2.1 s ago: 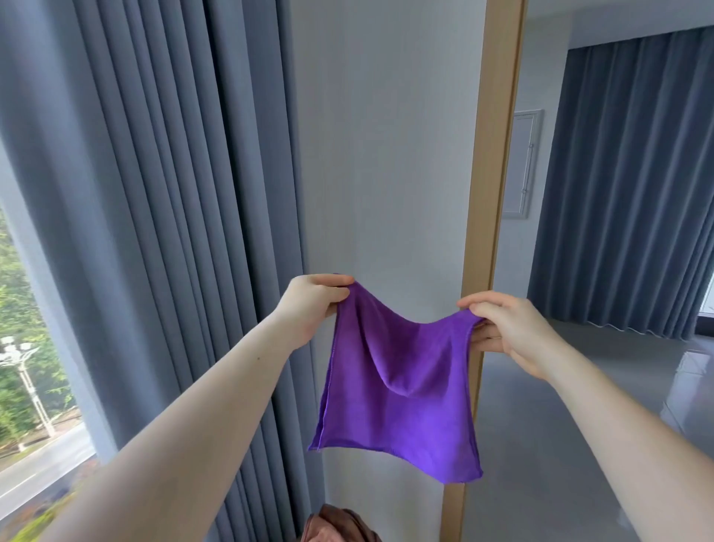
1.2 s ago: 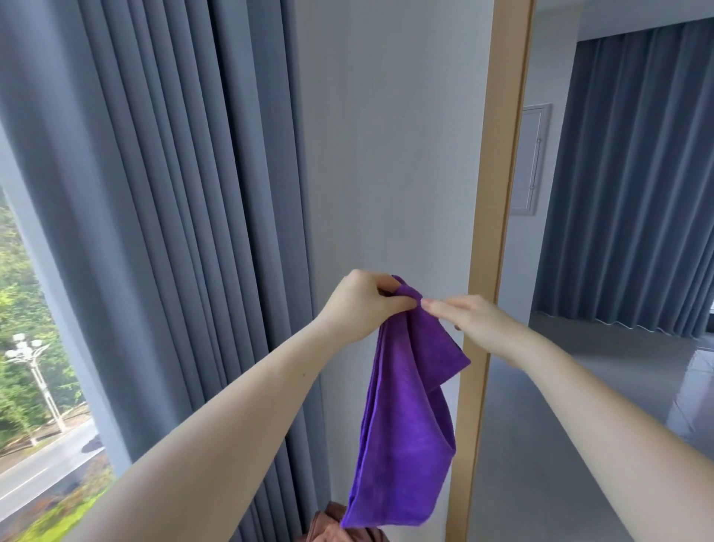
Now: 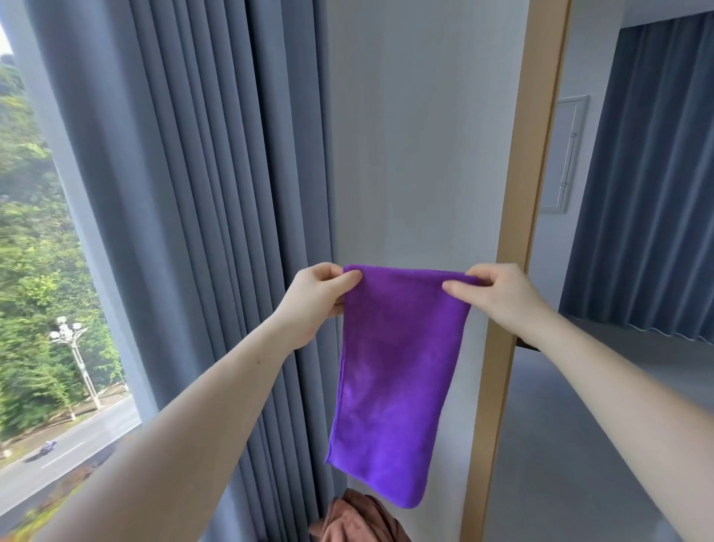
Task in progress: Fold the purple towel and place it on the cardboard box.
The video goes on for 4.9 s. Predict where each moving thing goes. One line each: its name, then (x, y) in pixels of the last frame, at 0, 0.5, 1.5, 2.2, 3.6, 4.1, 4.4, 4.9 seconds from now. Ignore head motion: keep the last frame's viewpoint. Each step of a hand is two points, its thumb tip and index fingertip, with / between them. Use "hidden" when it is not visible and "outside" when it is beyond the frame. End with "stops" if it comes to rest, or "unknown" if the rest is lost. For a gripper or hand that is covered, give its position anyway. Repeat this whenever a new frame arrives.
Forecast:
purple towel: (396, 378) (413, 366) (429, 371) (395, 323) (349, 388) outside outside outside
left hand: (359, 277)/(350, 286) (356, 288)/(365, 268) (471, 248)/(452, 265) (425, 183)/(407, 201) (296, 339)/(307, 327) (208, 473)/(219, 455) outside outside
right hand: (442, 283)/(452, 293) (438, 284)/(436, 289) (439, 364)/(432, 342) (436, 427)/(431, 415) (366, 323)/(368, 329) (302, 441)/(300, 439) outside outside

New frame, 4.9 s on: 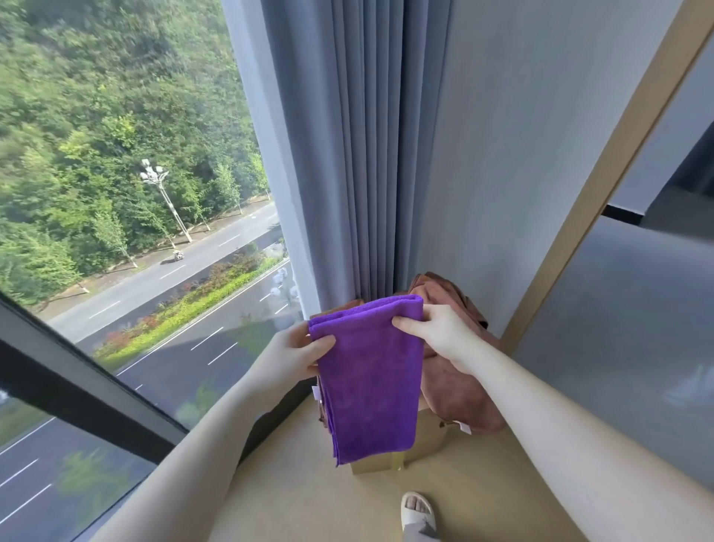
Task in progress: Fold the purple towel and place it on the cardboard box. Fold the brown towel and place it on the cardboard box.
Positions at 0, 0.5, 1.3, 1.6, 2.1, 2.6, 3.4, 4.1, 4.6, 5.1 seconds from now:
purple towel: (373, 378) (359, 314) (343, 304) (343, 306) (343, 311) (340, 318) (352, 321) stops
brown towel: (455, 363) (455, 363) (455, 363) (455, 363) (455, 363) (455, 363) (455, 363) (455, 363) (444, 352) (436, 349)
left hand: (332, 338)/(340, 324) (318, 308)/(324, 302) (313, 308)/(315, 310) (311, 312)/(314, 315) (316, 315)/(310, 309) (344, 358)/(337, 315) (341, 365)/(337, 317) (371, 324)/(369, 308) (411, 298)/(411, 298) (416, 294)/(424, 293)
right hand: (392, 318)/(390, 316) (367, 296)/(366, 297) (352, 300)/(354, 306) (349, 302)/(355, 311) (364, 313)/(363, 305) (356, 347)/(351, 306) (356, 355)/(352, 309) (392, 285)/(389, 277) (444, 302)/(452, 299) (444, 311)/(445, 302)

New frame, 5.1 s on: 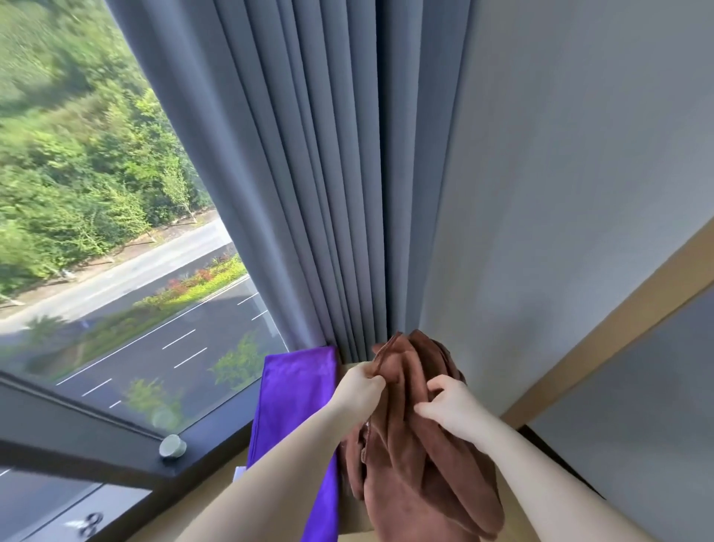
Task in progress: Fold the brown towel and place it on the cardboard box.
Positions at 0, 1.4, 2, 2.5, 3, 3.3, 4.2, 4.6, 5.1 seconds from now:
brown towel: (418, 425) (368, 355) (410, 235) (425, 239) (455, 268) (456, 280) (444, 238) (452, 229) (465, 225)
left hand: (377, 381)/(390, 381) (420, 237)/(411, 257) outside (349, 24)/outside (418, 243)/(449, 190) (349, 142)/(372, 92) outside outside (281, 11)/(300, 2)
right hand: (415, 411)/(420, 395) (402, 366)/(412, 341) (467, 296)/(457, 323) (564, 155)/(484, 156) (577, 20)/(479, 76) (549, 123)/(521, 124) outside/(696, 86) outside outside

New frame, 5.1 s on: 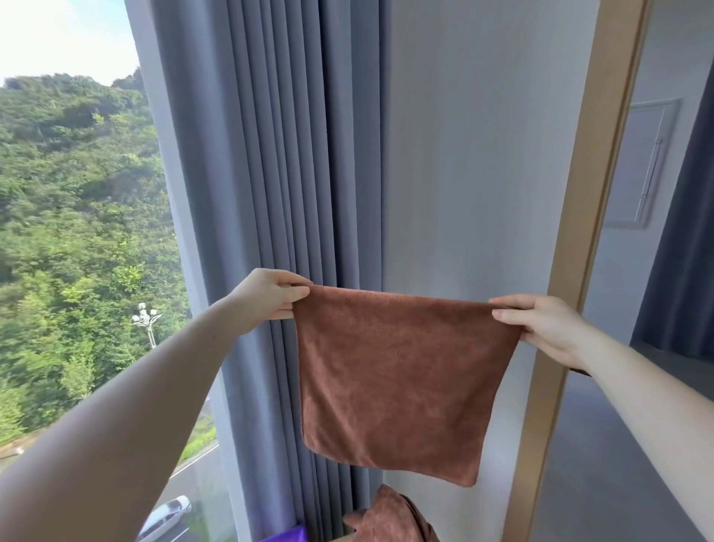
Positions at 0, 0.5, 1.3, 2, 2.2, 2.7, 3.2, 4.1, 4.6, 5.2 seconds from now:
brown towel: (399, 380) (400, 385) (418, 369) (412, 367) (407, 378) (406, 387) (417, 398) (421, 369) (413, 390) (438, 347)
left hand: (306, 292)/(313, 288) (297, 293)/(301, 292) (306, 279)/(318, 285) (346, 287)/(358, 275) (364, 276)/(367, 274) (394, 300)/(412, 290) (424, 299)/(428, 286) (369, 293)/(375, 290) (368, 293)/(368, 294) (373, 247)/(387, 238)
right hand: (494, 317)/(487, 306) (493, 322)/(487, 314) (522, 267)/(511, 276) (479, 292)/(470, 285) (462, 289)/(447, 289) (412, 294)/(412, 298) (416, 290)/(422, 297) (443, 315)/(460, 317) (442, 307)/(487, 310) (453, 266)/(455, 267)

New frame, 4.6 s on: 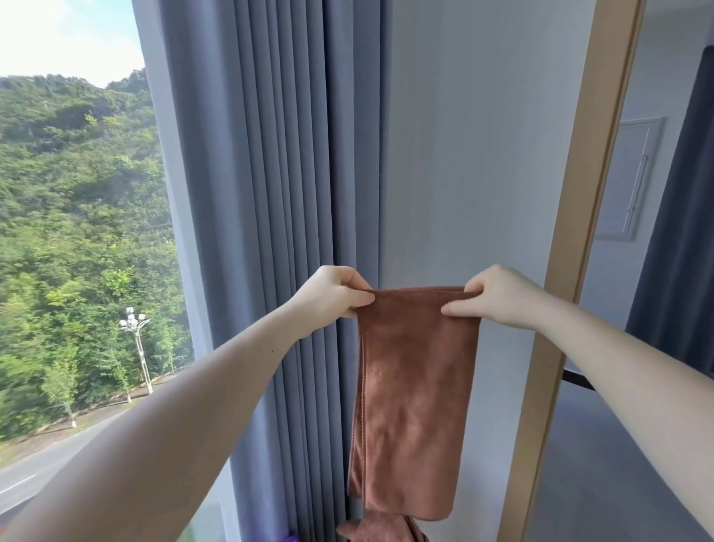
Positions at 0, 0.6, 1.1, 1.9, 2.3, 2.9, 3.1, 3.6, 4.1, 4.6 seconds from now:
brown towel: (413, 397) (438, 354) (453, 376) (475, 355) (450, 339) (430, 325) (422, 328) (405, 392) (338, 476) outside
left hand: (369, 300)/(368, 301) (374, 255)/(389, 246) (434, 256)/(421, 257) (499, 226)/(487, 228) (487, 208)/(472, 206) (471, 187)/(456, 189) (464, 189)/(451, 190) (440, 274)/(432, 262) (282, 431)/(271, 429) outside
right hand: (441, 315)/(485, 318) (453, 275)/(454, 276) (432, 276)/(432, 275) (470, 280)/(462, 276) (459, 316)/(454, 303) (450, 376)/(443, 358) (450, 404)/(441, 386) (408, 311)/(405, 304) (348, 417)/(347, 409) outside/(310, 536)

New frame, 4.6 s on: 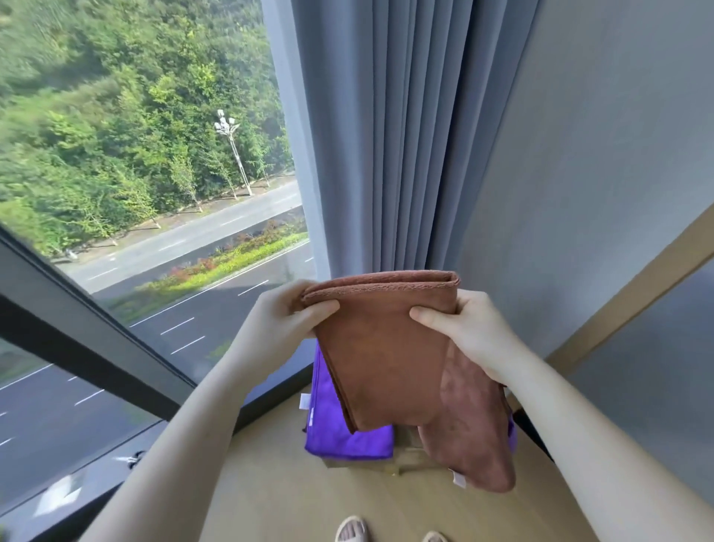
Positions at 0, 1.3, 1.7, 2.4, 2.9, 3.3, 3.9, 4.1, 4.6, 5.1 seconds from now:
brown towel: (385, 349) (342, 354) (350, 358) (350, 361) (350, 367) (352, 375) stops
brown towel: (469, 419) (469, 419) (469, 419) (469, 419) (469, 419) (469, 419) (469, 419) (469, 419) (437, 335) (457, 337)
left hand: (328, 305)/(336, 299) (321, 292)/(320, 293) (324, 302)/(321, 303) (321, 308)/(319, 306) (349, 369)/(347, 322) (341, 383)/(347, 323) (347, 372)/(350, 319) (360, 358)/(361, 324) (417, 352)/(415, 340) (421, 348)/(423, 351)
right hand: (411, 312)/(409, 300) (366, 301)/(366, 303) (370, 315)/(371, 322) (372, 316)/(381, 306) (360, 365)/(358, 315) (367, 380)/(359, 322) (363, 362)/(363, 325) (380, 334)/(380, 326) (487, 353)/(501, 341) (478, 361)/(493, 350)

